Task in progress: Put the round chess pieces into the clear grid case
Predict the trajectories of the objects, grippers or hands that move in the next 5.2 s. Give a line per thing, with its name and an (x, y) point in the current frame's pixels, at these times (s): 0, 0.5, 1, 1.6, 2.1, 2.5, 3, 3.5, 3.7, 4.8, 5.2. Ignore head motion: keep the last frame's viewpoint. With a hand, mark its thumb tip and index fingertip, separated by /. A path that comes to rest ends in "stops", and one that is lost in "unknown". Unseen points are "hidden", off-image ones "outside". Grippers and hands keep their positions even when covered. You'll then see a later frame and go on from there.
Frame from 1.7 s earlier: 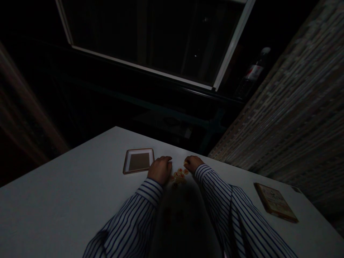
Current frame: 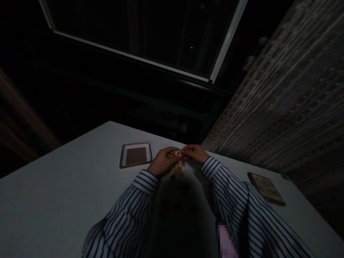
round wooden chess piece, black character: (178, 153) (179, 155) (193, 159) (209, 175) (218, 183) (227, 179) (229, 173) stops
left hand: (182, 157)/(181, 151) (183, 160)/(182, 153) (197, 165)/(194, 157) (215, 180)/(209, 173) (222, 181)/(217, 179) (228, 176)/(224, 176) (232, 173)/(231, 170) (234, 175)/(230, 170) (233, 173)/(229, 169) (232, 172)/(229, 169) (234, 176)/(230, 170)
right hand: (180, 151)/(181, 153) (194, 152)/(193, 155) (219, 161)/(215, 165) (237, 180)/(230, 180) (240, 181)/(228, 179) (233, 181)/(227, 178) (231, 177)/(226, 170) (234, 177)/(229, 171) stops

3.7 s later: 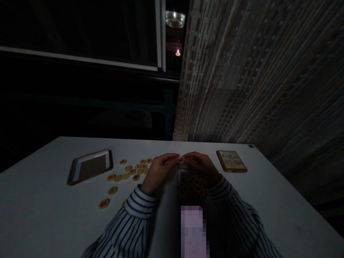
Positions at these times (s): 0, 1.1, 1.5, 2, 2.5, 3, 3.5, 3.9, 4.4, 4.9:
round wooden chess piece, black character: (181, 159) (181, 159) (181, 159) (181, 160) (180, 158) (179, 159) (180, 160) (181, 163) (185, 169) hidden
left hand: (180, 160)/(181, 156) (180, 159)/(180, 156) (182, 162)/(181, 157) (180, 159)/(180, 156) (180, 160)/(180, 155) (179, 159)/(179, 155) (179, 159)/(180, 157) (180, 162)/(181, 161) (177, 166)/(179, 167) (175, 170)/(178, 171)
right hand: (184, 162)/(183, 159) (183, 163)/(181, 158) (183, 163)/(182, 158) (183, 161)/(184, 160) (183, 161)/(180, 157) (182, 165)/(180, 157) (182, 165)/(179, 158) (182, 167)/(179, 161) (185, 174)/(183, 170) (184, 177)/(185, 176)

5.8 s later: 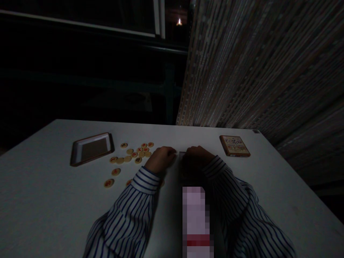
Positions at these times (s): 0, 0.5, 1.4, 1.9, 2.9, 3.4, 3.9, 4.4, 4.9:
round wooden chess piece, black character: (120, 161) (120, 161) (120, 161) (120, 161) (120, 161) (120, 161) (118, 162) (118, 162) (110, 159)
left hand: (176, 155)/(179, 155) (175, 154)/(177, 154) (173, 150)/(175, 149) (170, 145)/(170, 146) (104, 157)/(108, 154) (103, 167)/(109, 161) (102, 167)/(106, 160) (103, 167)/(107, 160) (110, 164)/(108, 155)
right hand: (186, 161)/(187, 160) (186, 162)/(187, 162) (198, 151)/(196, 152) (198, 149)/(196, 150) (170, 154)/(169, 153) (129, 160)/(130, 158) (116, 166)/(118, 161) (116, 165)/(118, 161) (108, 158)/(110, 159)

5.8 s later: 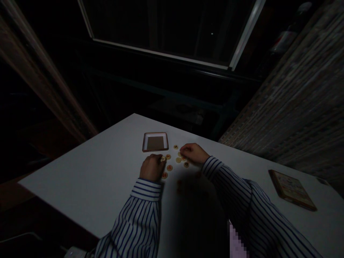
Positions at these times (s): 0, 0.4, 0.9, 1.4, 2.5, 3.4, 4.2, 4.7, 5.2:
left hand: (164, 159)/(164, 157) (165, 163)/(165, 161) (165, 164)/(165, 162) (168, 159)/(169, 155) (179, 161)/(179, 156) (179, 165)/(179, 164) (181, 165)/(181, 161) (187, 165)/(187, 159) (193, 167)/(192, 160)
right hand: (181, 152)/(179, 153) (184, 159)/(182, 159) (180, 162)/(178, 161) (178, 161)/(177, 159) (184, 153)/(182, 154) (196, 164)/(196, 161) (195, 163)/(194, 161) (196, 157)/(195, 159) (194, 159)/(192, 162)

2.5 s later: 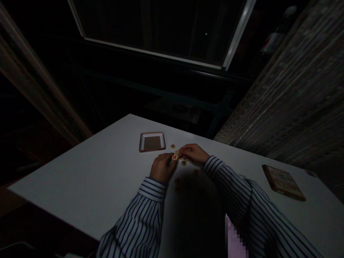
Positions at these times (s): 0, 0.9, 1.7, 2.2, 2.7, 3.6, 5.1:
left hand: (176, 160)/(175, 155) (176, 163)/(176, 162) (178, 163)/(178, 159) (183, 163)/(183, 157) (190, 165)/(189, 159) (184, 171)/(181, 170) (183, 163)/(183, 156)
right hand: (180, 152)/(179, 153) (192, 162)/(192, 159) (191, 161)/(191, 160) (192, 156)/(191, 157) (191, 157)/(189, 160) (192, 158)/(190, 158) (188, 158)/(186, 156)

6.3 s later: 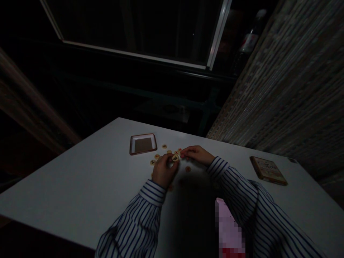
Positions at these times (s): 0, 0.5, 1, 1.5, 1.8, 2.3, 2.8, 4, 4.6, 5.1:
round wooden chess piece, dark character: (175, 158) (185, 162) (198, 160) (213, 153) (219, 147) (223, 147) (224, 151) (224, 152) (222, 152) (224, 159)
left hand: (177, 162)/(175, 156) (190, 166)/(184, 160) (204, 166)/(196, 158) (219, 157)/(212, 151) (225, 151)/(218, 145) (227, 148)/(221, 145) (225, 150)/(224, 148) (226, 152)/(224, 149) (223, 152)/(220, 149) (213, 158)/(214, 154)
right hand: (183, 154)/(179, 155) (210, 150)/(204, 147) (230, 153)/(223, 148) (235, 156)/(227, 151) (235, 157)/(228, 151) (236, 155)/(229, 150) (228, 151)/(224, 150) (227, 153)/(224, 151) (221, 156)/(219, 150) (223, 162)/(221, 159)

